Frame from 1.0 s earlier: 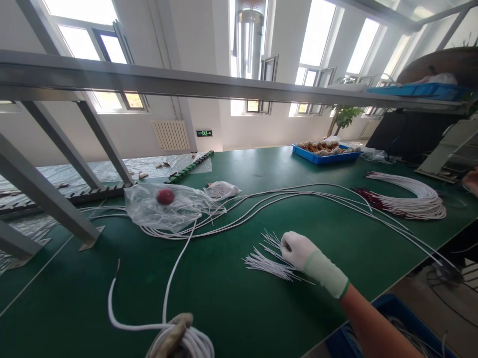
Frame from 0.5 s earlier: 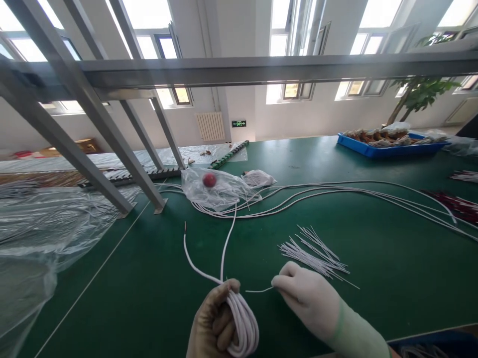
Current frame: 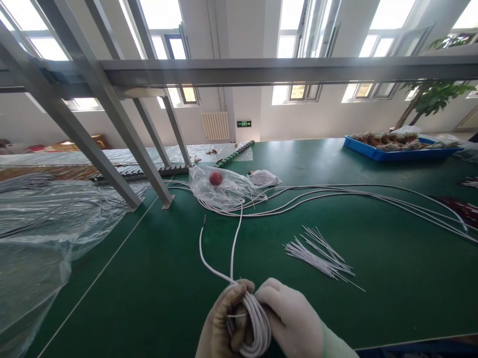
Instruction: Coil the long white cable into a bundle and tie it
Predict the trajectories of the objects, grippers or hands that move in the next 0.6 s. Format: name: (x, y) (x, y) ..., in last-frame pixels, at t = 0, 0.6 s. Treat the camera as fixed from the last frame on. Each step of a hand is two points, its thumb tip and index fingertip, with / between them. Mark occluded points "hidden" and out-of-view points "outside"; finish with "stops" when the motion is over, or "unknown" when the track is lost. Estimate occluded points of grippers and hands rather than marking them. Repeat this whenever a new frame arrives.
white cable: (256, 320) (247, 315)
left hand: (239, 300)/(242, 290) (245, 287)/(245, 288)
right hand: (258, 305)/(250, 311) (254, 310)/(244, 272)

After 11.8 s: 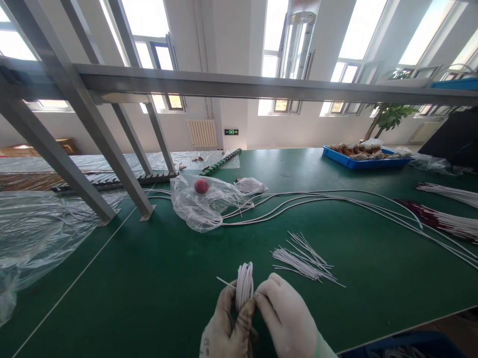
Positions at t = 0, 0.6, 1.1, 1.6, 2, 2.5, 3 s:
white cable: hidden (231, 274) (235, 311) (238, 332) (242, 325) (242, 327) (239, 327)
white twist tie: (230, 284) (245, 286) (253, 302) (250, 303) (248, 305) stops
right hand: (257, 295)/(256, 306) (246, 282)/(242, 298) (255, 297)/(258, 315) (248, 310)/(266, 326) (250, 294)/(253, 314) (249, 312)/(247, 311) (250, 312)/(246, 308)

